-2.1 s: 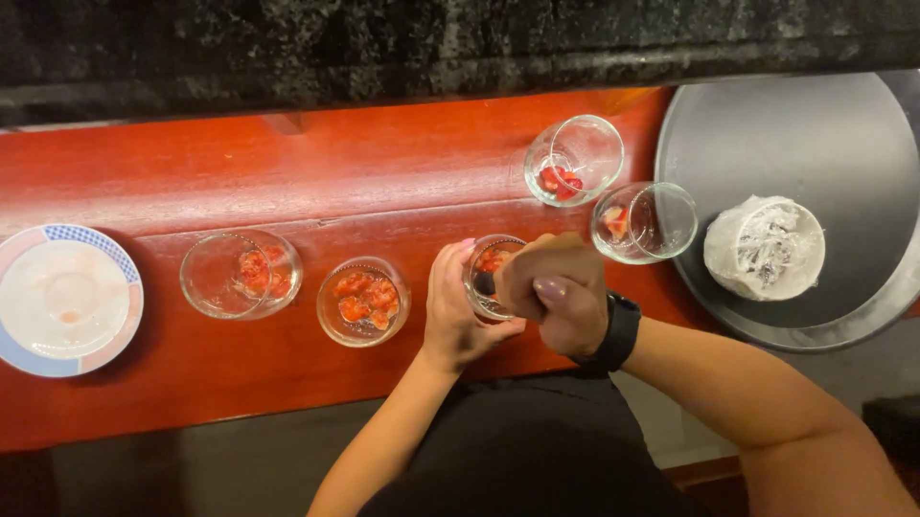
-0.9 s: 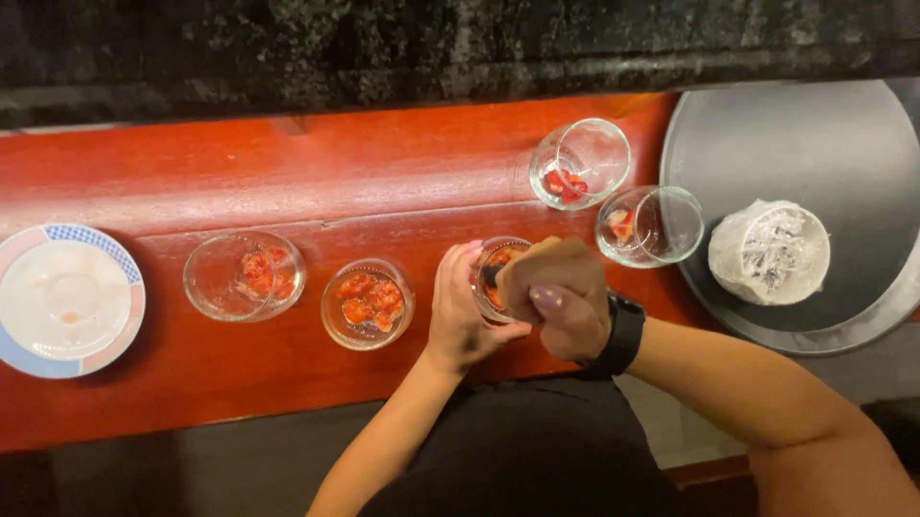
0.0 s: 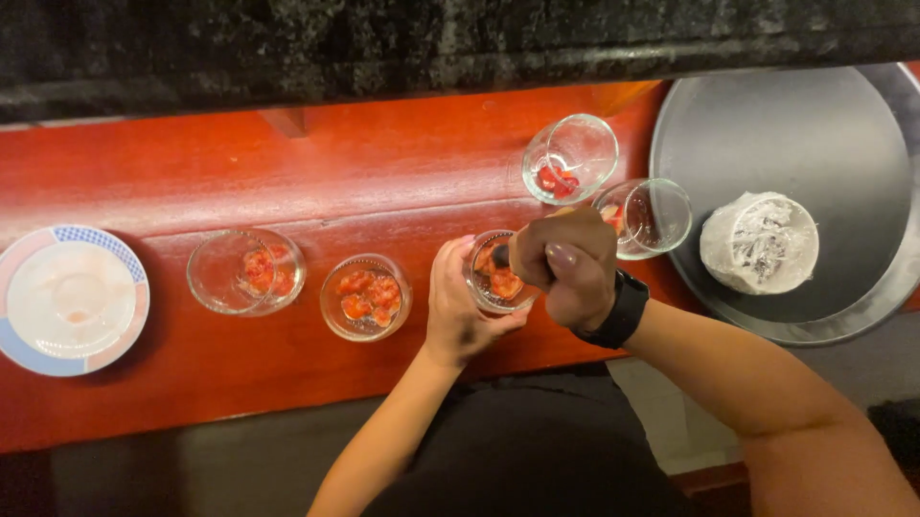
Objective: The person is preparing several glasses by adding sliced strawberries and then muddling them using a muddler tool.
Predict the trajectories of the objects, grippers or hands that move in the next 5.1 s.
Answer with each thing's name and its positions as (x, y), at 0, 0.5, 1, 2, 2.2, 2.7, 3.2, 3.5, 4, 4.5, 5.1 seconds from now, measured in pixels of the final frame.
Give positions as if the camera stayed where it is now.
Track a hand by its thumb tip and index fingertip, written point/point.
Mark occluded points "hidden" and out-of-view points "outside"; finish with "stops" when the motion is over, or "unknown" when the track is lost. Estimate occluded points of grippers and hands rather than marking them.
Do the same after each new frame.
black muddler: (505, 256) (498, 253) (492, 251) (486, 234) (500, 244) (486, 245) (543, 274) (522, 281) (545, 275) (780, 274) (717, 300)
clear glass with strawberries: (499, 270) (498, 272) (500, 267) (496, 263) (500, 262) (496, 261) (499, 260) (495, 261) (486, 247) (441, 199) (441, 199)
clear glass with strawberries: (569, 159) (569, 159) (569, 159) (569, 159) (569, 159) (569, 159) (569, 159) (569, 159) (569, 159) (569, 159) (553, 270)
left hand: (530, 300)/(470, 246) (527, 303)/(470, 247) (523, 297)/(466, 241) (528, 287)/(465, 236) (526, 288)/(464, 235) (527, 288)/(463, 236) (527, 292)/(465, 238) (528, 293)/(462, 243) (523, 282)/(448, 231) (585, 269)/(552, 226) (579, 307)/(525, 230)
right hand: (544, 251)/(544, 286) (512, 266)/(520, 301) (524, 252)/(530, 295) (512, 287)/(529, 313) (553, 263)/(560, 298) (527, 233)/(541, 273) (604, 357)/(586, 369) (570, 311)/(573, 341) (596, 321)/(601, 345) outside (898, 352)/(808, 374)

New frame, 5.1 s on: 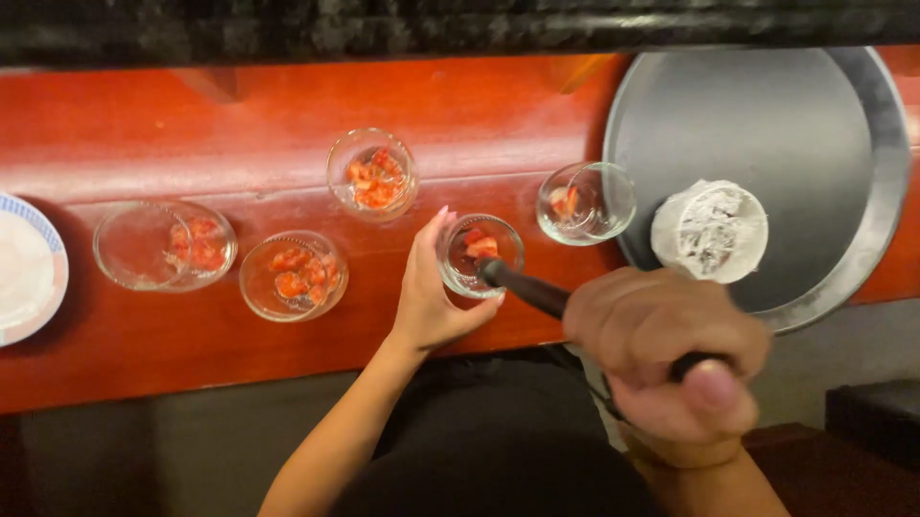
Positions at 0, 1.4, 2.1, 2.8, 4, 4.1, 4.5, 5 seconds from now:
black muddler: (561, 303) (412, 256) (420, 268) (408, 274) (398, 275) (390, 281) (398, 292) (418, 234)
clear glass with strawberries: (479, 256) (455, 307) (457, 299) (456, 298) (450, 302) (453, 299) (452, 289) (460, 285)
left hand: (500, 295)/(445, 214) (467, 342)/(430, 265) (470, 335)/(422, 253) (471, 336)/(423, 253) (467, 340)/(422, 260) (463, 339)/(420, 258) (471, 336)/(412, 246) (474, 322)/(429, 243)
right hand: (696, 371)/(649, 382) (452, 290)/(458, 331) (466, 315)/(475, 353) (441, 322)/(468, 368) (451, 298)/(448, 336) (434, 322)/(442, 354) (438, 322)/(463, 353) (453, 255)/(473, 302)

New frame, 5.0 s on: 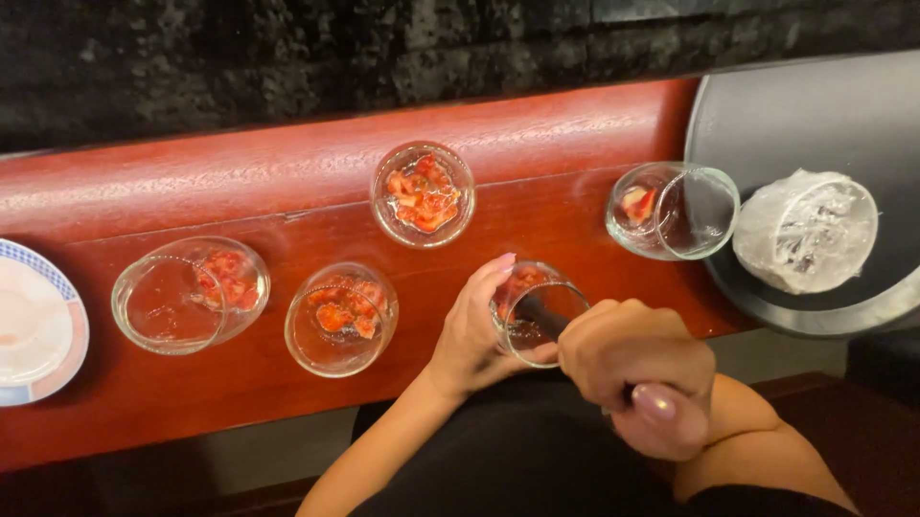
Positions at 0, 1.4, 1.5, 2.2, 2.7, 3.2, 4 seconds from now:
black muddler: (553, 325) (596, 366) (567, 346) (558, 341) (560, 350) (584, 343) (595, 387)
right hand: (640, 392)/(624, 406) (739, 460)/(656, 473) (649, 426)/(616, 447) (609, 420)/(595, 429) (617, 436)/(599, 439) (651, 404)/(623, 429) (735, 508)/(665, 480)

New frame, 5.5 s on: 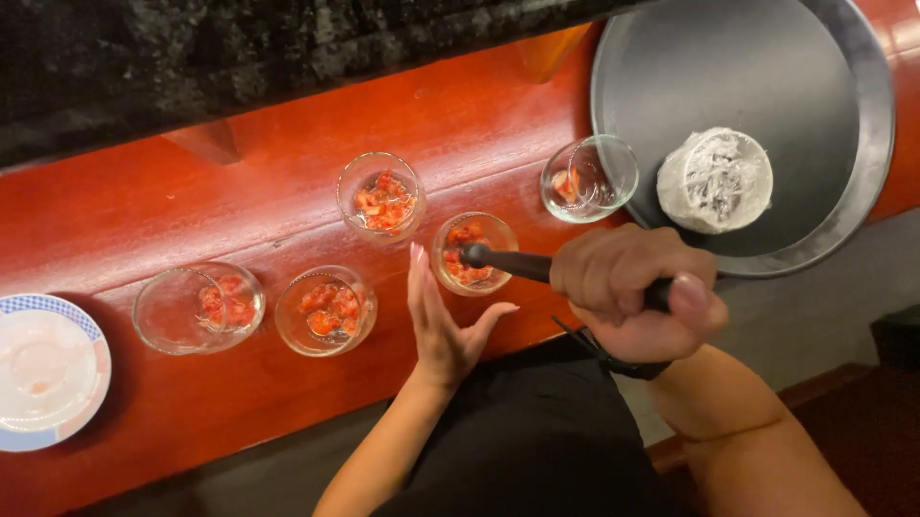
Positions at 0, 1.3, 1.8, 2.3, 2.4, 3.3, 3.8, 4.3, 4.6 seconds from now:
black muddler: (540, 267) (528, 258) (697, 252) (581, 219) (580, 214) (559, 211) (588, 204) (604, 196) (567, 188)
clear glass with strawberries: (588, 178) hidden (565, 266) stops
left hand: (518, 304)/(435, 270) (602, 265)/(571, 254) (592, 306)/(538, 228) (590, 299)/(535, 228) stops
right hand: (682, 278)/(630, 314) (612, 224)/(597, 267) (804, 293)/(847, 268) (650, 231)/(645, 274) (632, 245)/(635, 279) (632, 225)/(622, 266) (671, 211)/(658, 260) (699, 179)/(687, 244) (643, 192)/(632, 243)

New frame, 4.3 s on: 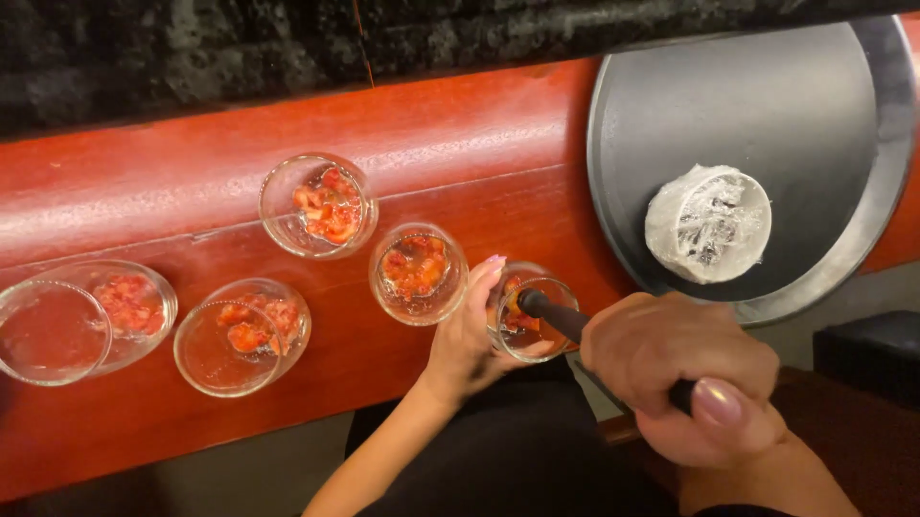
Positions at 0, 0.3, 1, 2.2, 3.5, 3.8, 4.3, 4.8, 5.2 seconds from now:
black muddler: (574, 326) (532, 291) (545, 308) (543, 317) (561, 320) (551, 292) (531, 319) (542, 359) (548, 364)
right hand: (699, 376)/(664, 405) (622, 350)/(599, 373) (624, 341)/(612, 375) (655, 364)/(624, 392) (670, 395)/(623, 409) (646, 348)/(606, 370) (589, 371)/(572, 395) (642, 416)/(601, 424) (640, 382)/(615, 409)

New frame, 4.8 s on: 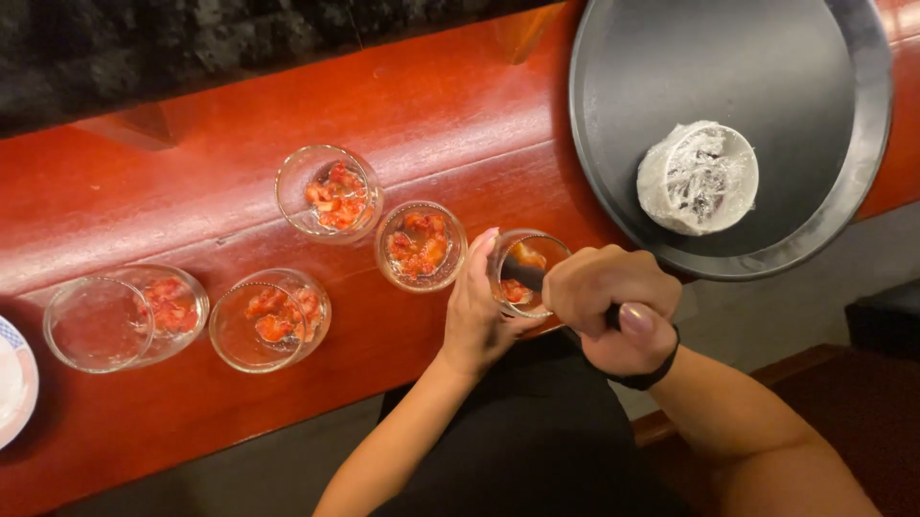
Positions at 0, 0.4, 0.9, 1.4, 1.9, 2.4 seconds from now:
black muddler: (533, 277) (541, 283) (554, 266) (558, 275) (710, 207) (915, 246)
clear glass with strawberries: (528, 273) (532, 270) (536, 266) (541, 240) stops
left hand: (549, 302)/(489, 233) (555, 305)/(492, 232) (557, 300)/(494, 232) (556, 291)/(488, 217) (553, 302)/(484, 263) (689, 329)/(690, 330)
right hand: (624, 303)/(597, 335) (621, 279)/(609, 321) (623, 278)/(609, 320) (687, 310)/(663, 330) outside/(856, 182) outside

